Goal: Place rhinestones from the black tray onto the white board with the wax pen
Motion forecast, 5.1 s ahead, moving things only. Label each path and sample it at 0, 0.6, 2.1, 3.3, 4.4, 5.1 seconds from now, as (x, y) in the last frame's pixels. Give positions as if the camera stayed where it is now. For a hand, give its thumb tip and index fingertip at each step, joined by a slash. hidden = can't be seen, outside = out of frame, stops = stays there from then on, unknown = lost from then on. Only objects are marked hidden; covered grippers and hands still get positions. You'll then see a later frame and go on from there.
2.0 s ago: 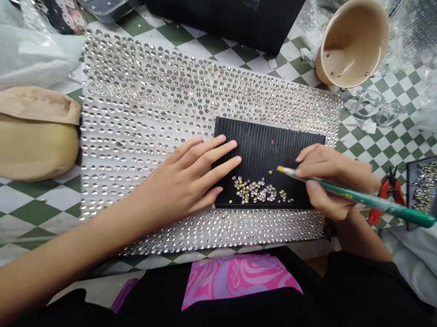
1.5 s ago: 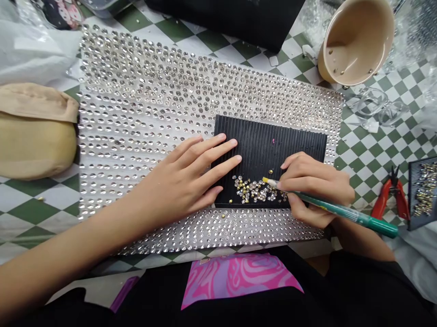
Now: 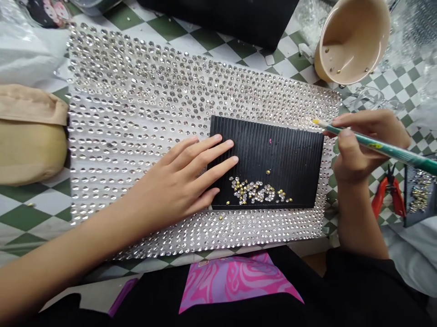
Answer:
green wax pen with yellow tip: (377, 145) (367, 140) (365, 173) (361, 164) (333, 206) (333, 205)
right hand: (339, 129)/(333, 123) (324, 126)/(319, 124) (320, 157)/(319, 162) (305, 150)/(315, 132) (282, 192)/(271, 197) (281, 192)/(270, 198)

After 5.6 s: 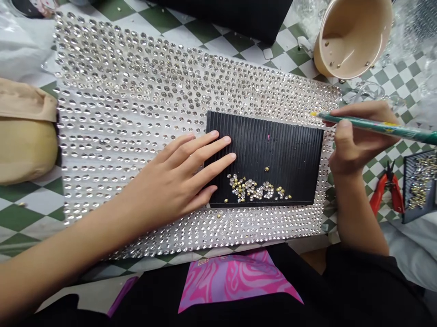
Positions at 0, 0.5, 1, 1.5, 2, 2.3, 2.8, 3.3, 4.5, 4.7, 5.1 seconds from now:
green wax pen with yellow tip: (376, 126) (373, 126) (351, 176) (321, 196) (376, 120) (375, 120) (376, 121) (333, 198) (379, 122) (376, 120) (382, 129)
right hand: (338, 119)/(330, 118) (329, 126)/(321, 117) (296, 171)/(291, 157) (271, 189)/(263, 193) (342, 110)/(335, 113) (338, 110)/(335, 112) (336, 112)/(333, 112) (279, 193)/(271, 197) (338, 118)/(333, 117) (335, 117)/(329, 116) (346, 119)/(338, 118)

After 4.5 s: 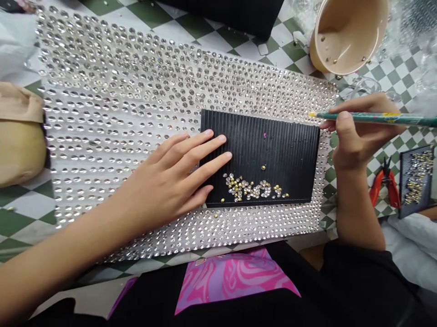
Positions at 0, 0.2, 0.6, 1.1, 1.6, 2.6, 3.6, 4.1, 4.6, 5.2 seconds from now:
green wax pen with yellow tip: (376, 118) (373, 117) (378, 125) (333, 200) (346, 191) (322, 187) (324, 189) (324, 188) (380, 118) (377, 122)
right hand: (335, 115)/(330, 114) (332, 114)/(326, 113) (343, 115)/(335, 115) (275, 189)/(267, 196) (284, 181)/(276, 186) (270, 180)/(258, 179) (273, 181)/(259, 182) (272, 179)/(258, 181) (353, 112)/(341, 107) (334, 119)/(323, 115)

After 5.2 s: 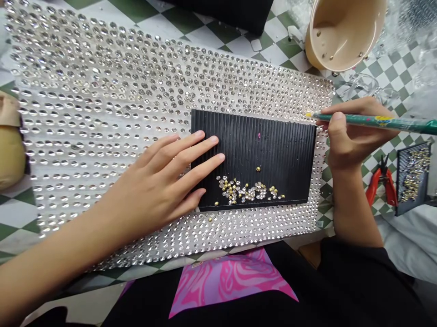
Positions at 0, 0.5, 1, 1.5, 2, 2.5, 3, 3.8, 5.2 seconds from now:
green wax pen with yellow tip: (374, 121) (353, 184) (339, 187) (338, 188) (336, 185) (368, 134) (372, 116) (341, 198) (328, 206)
small gold-backed rhinestone: (258, 169) (258, 169) (258, 169) (257, 169) (254, 169) (300, 127) (311, 116) hidden hidden
right hand: (331, 118)/(319, 114) (292, 170)/(283, 175) (280, 175)/(267, 180) (279, 175)/(267, 181) (278, 174)/(266, 181) (338, 128)/(326, 125) (340, 109)/(328, 112) (278, 185)/(266, 190) (272, 191)/(260, 201)

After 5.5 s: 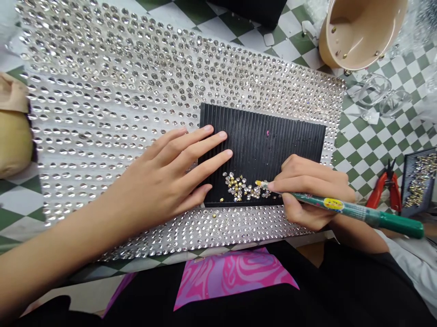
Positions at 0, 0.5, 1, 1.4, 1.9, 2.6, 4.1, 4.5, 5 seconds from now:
green wax pen with yellow tip: (339, 206) (394, 121) (389, 120) (378, 159) (315, 207) (393, 118) (351, 212) (381, 168) (395, 119)
left hand: (205, 180)/(237, 151) (203, 178)/(235, 151) (204, 179)/(236, 153) (205, 178)/(235, 152) (207, 179)/(232, 155) (206, 179)/(237, 153) (204, 179)/(235, 151) (202, 178)/(232, 151) (218, 191)/(241, 159)
right hand: (283, 194)/(271, 204) (364, 107)/(348, 110) (353, 99)/(335, 109) (325, 142)/(315, 136) (265, 194)/(254, 194) (355, 109)/(341, 107) (286, 188)/(275, 201) (307, 169)/(300, 163) (359, 109)/(347, 108)

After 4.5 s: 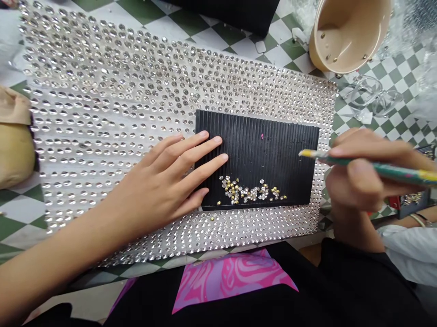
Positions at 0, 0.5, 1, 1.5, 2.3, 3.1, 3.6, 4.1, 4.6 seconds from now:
green wax pen with yellow tip: (371, 167) (385, 119) (384, 137) (353, 203) (397, 115) (388, 117) (391, 118) (356, 206) (358, 207)
left hand: (199, 182)/(227, 155) (215, 194)/(237, 162) (203, 183)/(232, 156) stops
right hand: (301, 170)/(294, 164) (351, 110)/(338, 109) (343, 121)/(330, 117) (292, 187)/(281, 199) (374, 104)/(361, 113) (348, 109)/(338, 115) (357, 106)/(344, 115) (290, 189)/(280, 203) (294, 189)/(286, 203)

